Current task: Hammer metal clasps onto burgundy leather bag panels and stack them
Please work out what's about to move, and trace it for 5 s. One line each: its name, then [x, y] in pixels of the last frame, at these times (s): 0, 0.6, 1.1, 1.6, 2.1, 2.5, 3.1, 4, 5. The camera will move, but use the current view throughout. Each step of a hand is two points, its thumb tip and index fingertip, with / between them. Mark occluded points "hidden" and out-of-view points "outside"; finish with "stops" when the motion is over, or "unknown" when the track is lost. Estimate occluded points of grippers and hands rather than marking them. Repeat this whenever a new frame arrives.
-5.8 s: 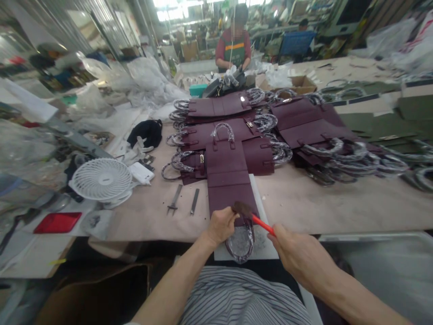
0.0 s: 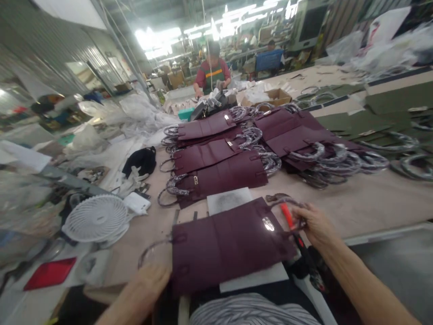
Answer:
burgundy leather bag panel: [229, 244] [229, 204] [227, 204] [226, 205] [223, 202] stops
two-pronged metal punch: [175, 219] [175, 219] [175, 219] [175, 219] [175, 219] [175, 219] [175, 219] [173, 220] [192, 240]
flat metal chisel: [196, 216] [196, 216] [196, 216] [190, 223] [196, 230] [195, 231] [195, 227] [190, 223] [190, 223]
left hand: [160, 286]/[173, 274] [197, 181]/[195, 183] [196, 222]/[189, 221] [195, 224]/[192, 230] [205, 234]/[203, 229] [206, 234]/[204, 231] [201, 229]/[199, 226] [174, 228]/[171, 227] [207, 244]/[207, 241]
right hand: [290, 209]/[293, 204] [260, 270]/[261, 273] [255, 276]/[264, 301] [257, 282]/[267, 317] [239, 247]/[234, 229] [235, 246]/[230, 230] stops

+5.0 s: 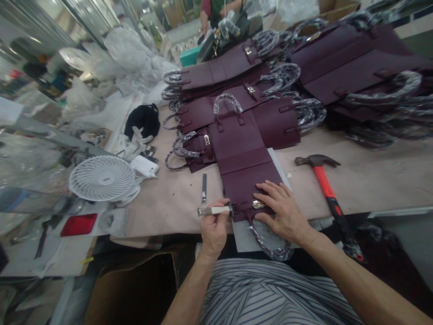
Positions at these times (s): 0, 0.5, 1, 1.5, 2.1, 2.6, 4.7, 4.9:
claw hammer with orange handle: [324, 183] [324, 183] [324, 183] [324, 183] [324, 183] [324, 183] [361, 181] [349, 181]
two-pronged metal punch: [214, 210] [219, 209] [226, 212] [219, 209] [219, 207] [226, 212] [233, 215] [238, 218]
left hand: [225, 209]/[225, 206] [228, 208]/[227, 206] [232, 211]/[231, 208] [225, 208]/[226, 206] [226, 208]/[225, 206] [233, 212]/[232, 209] [241, 209]/[245, 206] [241, 209]/[245, 207]
right hand: [256, 211]/[253, 195] [256, 212]/[253, 196] [256, 213]/[254, 195] [255, 213]/[254, 196] [256, 212]/[253, 196] [256, 212]/[253, 195] [347, 244]/[353, 243] unknown

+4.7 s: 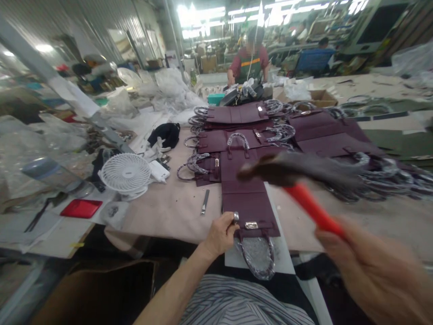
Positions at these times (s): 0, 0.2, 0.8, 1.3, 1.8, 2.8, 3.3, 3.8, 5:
claw hammer with orange handle: [315, 209] [313, 213] [311, 218] [311, 222] [311, 222] [311, 222] [311, 222] [310, 224] [339, 207]
two-pronged metal punch: [235, 218] [238, 222] [233, 223] [226, 223] [213, 212] [221, 223] [225, 222] [225, 224] [234, 224]
left hand: [235, 225]/[239, 223] [235, 225]/[239, 224] [235, 226]/[238, 223] [234, 226]/[235, 224] [225, 216]/[223, 213] [231, 226]/[230, 223] [233, 225]/[234, 224] [232, 226]/[234, 225] [235, 227]/[238, 225]

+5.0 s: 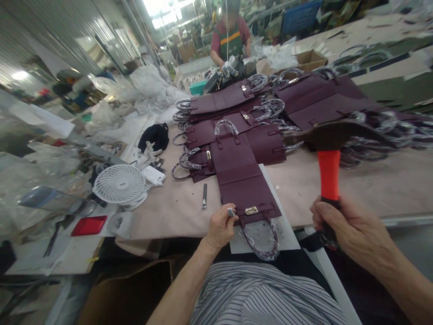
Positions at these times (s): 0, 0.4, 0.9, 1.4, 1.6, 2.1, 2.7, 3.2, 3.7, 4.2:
claw hammer with orange handle: [329, 176] [283, 203] [289, 214] [311, 223] [281, 218] [263, 193] [253, 190] stops
two-pronged metal punch: [231, 213] [231, 212] [234, 211] [234, 212] [234, 211] [231, 213] [220, 214] [221, 231] [219, 218] [212, 213]
left hand: [233, 215]/[236, 213] [233, 215]/[236, 212] [233, 215]/[237, 211] [234, 215]/[237, 213] [233, 215]/[237, 213] [234, 215]/[236, 211] [227, 214]/[228, 212] [227, 225]/[228, 222] [228, 217]/[228, 214] [224, 213]/[223, 212]
right hand: [314, 204]/[314, 214] [294, 228]/[304, 237] [296, 237]/[303, 243] [305, 240]/[309, 245] [297, 240]/[307, 250] [272, 214]/[278, 220] [257, 209]/[264, 208] stops

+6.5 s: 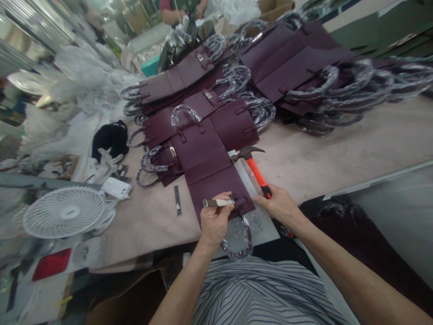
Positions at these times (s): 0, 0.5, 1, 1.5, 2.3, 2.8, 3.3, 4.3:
claw hammer with orange handle: [257, 173] [274, 167] stops
two-pronged metal punch: [219, 203] [220, 206] [229, 212] [229, 210] [233, 211] [232, 211] [233, 205] [233, 220]
left hand: [232, 203]/[230, 200] [232, 205]/[230, 201] [238, 208]/[237, 205] [238, 207]/[238, 204] [240, 208]/[241, 203] [239, 207]/[241, 203] [239, 203]/[244, 201] [241, 211]/[241, 208]
right hand: [254, 196]/[262, 198] [264, 191]/[264, 181] [258, 195]/[258, 191] [258, 195]/[259, 192] [258, 196]/[258, 193] [258, 196]/[258, 194] [258, 196]/[258, 195] [279, 195]/[279, 184]

